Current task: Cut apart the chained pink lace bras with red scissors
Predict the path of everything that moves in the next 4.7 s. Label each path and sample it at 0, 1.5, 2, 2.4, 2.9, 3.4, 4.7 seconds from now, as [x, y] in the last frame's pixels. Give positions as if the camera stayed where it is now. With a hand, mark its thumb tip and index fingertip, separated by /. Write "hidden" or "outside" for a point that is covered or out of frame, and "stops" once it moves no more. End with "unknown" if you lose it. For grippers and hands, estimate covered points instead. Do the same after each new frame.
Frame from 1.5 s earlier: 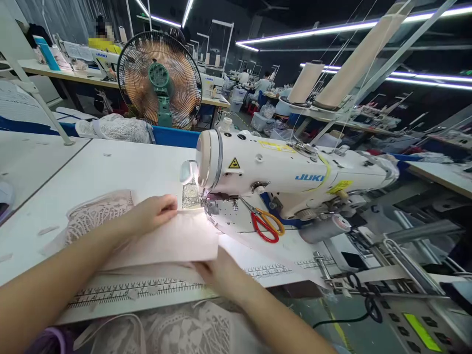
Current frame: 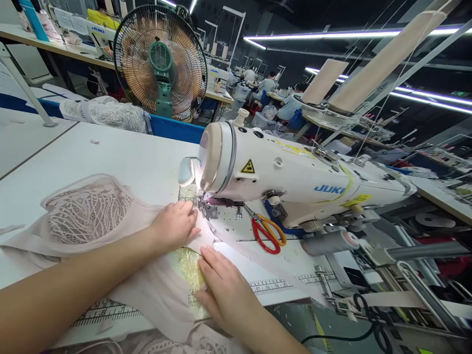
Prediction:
pink lace bra: [118, 246] [120, 238] [122, 237] [130, 230] [112, 247] [81, 275] [115, 235]
left hand: [197, 228]/[194, 216] [178, 232]/[191, 232] [174, 214]/[189, 216] [176, 207]/[185, 208] unknown
right hand: [201, 293]/[197, 264] [192, 278]/[190, 255] [195, 275]/[192, 256] [153, 323]/[167, 289] unknown

